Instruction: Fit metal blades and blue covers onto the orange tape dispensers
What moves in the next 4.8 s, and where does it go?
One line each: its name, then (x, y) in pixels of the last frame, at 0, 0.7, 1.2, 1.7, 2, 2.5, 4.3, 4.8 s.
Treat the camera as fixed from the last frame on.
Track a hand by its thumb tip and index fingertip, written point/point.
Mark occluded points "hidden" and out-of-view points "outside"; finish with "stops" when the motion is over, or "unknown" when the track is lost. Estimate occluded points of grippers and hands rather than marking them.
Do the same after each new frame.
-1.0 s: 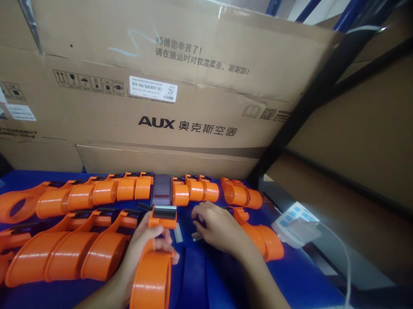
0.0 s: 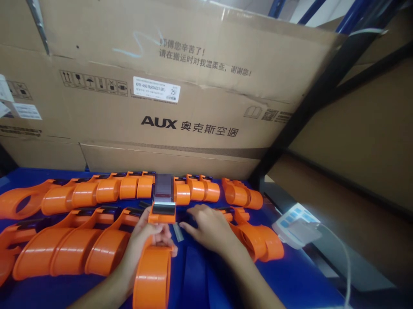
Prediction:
orange tape dispenser: (154, 266) (163, 262) (163, 264) (163, 264) (164, 263) (166, 270) (168, 263) (173, 253)
black roller: (163, 209) (162, 208) (165, 211) (165, 211) (165, 211) (170, 214) hidden hidden
small blue side cover: hidden (193, 211) (186, 210) (179, 218) (177, 219) (182, 221) (156, 215) (157, 217)
left hand: (166, 223)/(162, 216) (166, 214)/(164, 213) (169, 215)/(165, 212) (168, 214)/(165, 211) (169, 216)/(166, 212) (176, 221)/(168, 201) (158, 212)/(166, 206) unknown
right hand: (185, 222)/(189, 216) (183, 209)/(183, 205) (184, 209)/(176, 199) (180, 220)/(186, 226) (177, 221)/(184, 228) (185, 214)/(177, 199) (189, 200)/(188, 195) (181, 207)/(173, 199)

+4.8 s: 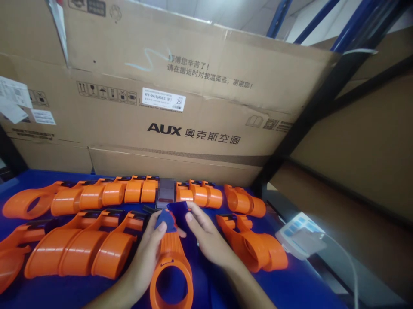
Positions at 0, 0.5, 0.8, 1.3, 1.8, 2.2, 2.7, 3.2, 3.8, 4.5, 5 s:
orange tape dispenser: (177, 257) (182, 248) (185, 242) (186, 242) (166, 221) (164, 221) (163, 220) (167, 221) (182, 229) (213, 188) (238, 191)
black roller: hidden hidden hidden hidden hidden hidden hidden hidden (150, 205) (197, 161) hidden
long blue plastic cover: (180, 214) (190, 215) (190, 218) (190, 220) (185, 224) (183, 226) (182, 226) (186, 224) (169, 212) (200, 188) hidden
right hand: (185, 211)/(177, 204) (186, 219)/(185, 202) (184, 222)/(182, 205) (184, 226)/(182, 203) (179, 237)/(182, 207) (178, 235)/(181, 210) (177, 236)/(180, 204) (180, 237)/(187, 197) (199, 238)/(187, 201) (224, 190)/(220, 191) (233, 177)/(242, 185)

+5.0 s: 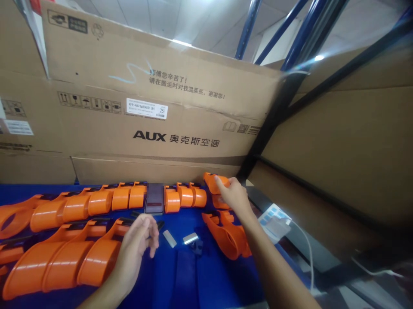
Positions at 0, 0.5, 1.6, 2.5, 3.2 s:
orange tape dispenser: (217, 189) (212, 193) (210, 198) stops
orange tape dispenser: hidden hidden (226, 176) (146, 254) (152, 259)
metal blade: (170, 239) (170, 239) (170, 239) (167, 235) (178, 208)
left hand: (149, 218)/(155, 224) (154, 221)/(156, 227) (159, 222)/(160, 224) (143, 212)/(157, 231) (152, 215)/(156, 232)
right hand: (215, 177)/(223, 184) (209, 182)/(213, 184) (223, 172)/(231, 170) (167, 232)/(174, 231) (171, 206)/(173, 212)

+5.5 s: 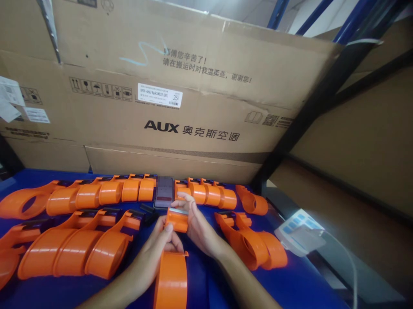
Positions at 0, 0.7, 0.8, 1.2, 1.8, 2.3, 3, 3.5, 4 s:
orange tape dispenser: hidden (157, 250) (159, 251) (168, 262) (167, 264) stops
metal blade: (179, 210) (160, 199) (161, 199) (168, 204) (170, 204) (170, 205) (167, 207) stops
black roller: hidden (174, 221) (184, 208) (173, 210) (170, 209) (170, 210) (167, 212) stops
small blue side cover: hidden hidden hidden hidden hidden hidden (191, 236) (189, 215) (192, 210)
right hand: (194, 199)/(179, 194) (182, 224)/(175, 222) (187, 213)/(182, 210) (181, 214)/(176, 204) (195, 198)/(191, 211) (186, 220)/(187, 232) (190, 244)/(184, 231) (184, 218)/(181, 211) (186, 204)/(188, 213)

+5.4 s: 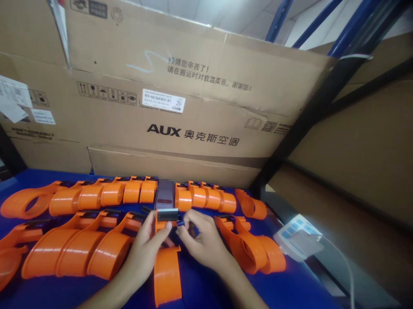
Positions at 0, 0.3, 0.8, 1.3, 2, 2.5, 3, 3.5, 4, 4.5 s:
orange tape dispenser: (167, 266) (167, 266) (164, 268) (172, 270) (161, 270) (167, 272) (175, 264) (176, 254) (186, 242) (184, 242)
small blue side cover: (181, 223) (179, 224) (189, 219) (179, 225) (164, 219) (171, 227) (163, 217) (161, 218) (164, 223) (164, 226)
long blue plastic cover: (196, 283) (196, 283) (196, 283) (196, 283) (196, 283) (192, 236) (186, 220) (185, 215) (190, 217) (187, 220)
left hand: (172, 219)/(171, 213) (171, 217)/(170, 214) (173, 219)/(172, 213) (180, 234)/(183, 213) (166, 218)/(171, 210) (171, 227)/(175, 211) (165, 218)/(168, 208) (163, 219)/(163, 205) (169, 224)/(160, 203) (167, 227)/(159, 201)
right hand: (181, 223)/(188, 233) (177, 223)/(184, 231) (190, 215)/(188, 212) (181, 220)/(182, 208) (189, 243)/(198, 249) (194, 220)/(200, 226) (195, 206)/(193, 215) (189, 217)/(187, 210) (182, 224)/(184, 206) (181, 230)/(182, 206)

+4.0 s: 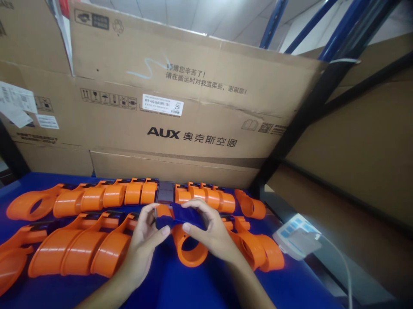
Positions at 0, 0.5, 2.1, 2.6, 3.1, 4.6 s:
orange tape dispenser: (185, 240) (184, 240) (188, 249) (178, 223) (215, 242) (194, 245)
metal blade: hidden hidden (166, 207) (148, 197) hidden hidden
black roller: hidden hidden (169, 213) (152, 199) hidden (190, 218)
long blue plastic cover: (188, 215) (186, 217) (183, 220) (166, 213) hidden hidden
left hand: (169, 223)/(161, 203) (167, 226)/(159, 201) (168, 230)/(169, 207) (153, 205)/(154, 212) (186, 253)/(190, 227) (187, 260)/(185, 241)
right hand: (182, 223)/(184, 206) (181, 229)/(182, 205) (190, 213)/(183, 231) (187, 259)/(186, 207) (222, 240)/(229, 224) (274, 245)/(271, 235)

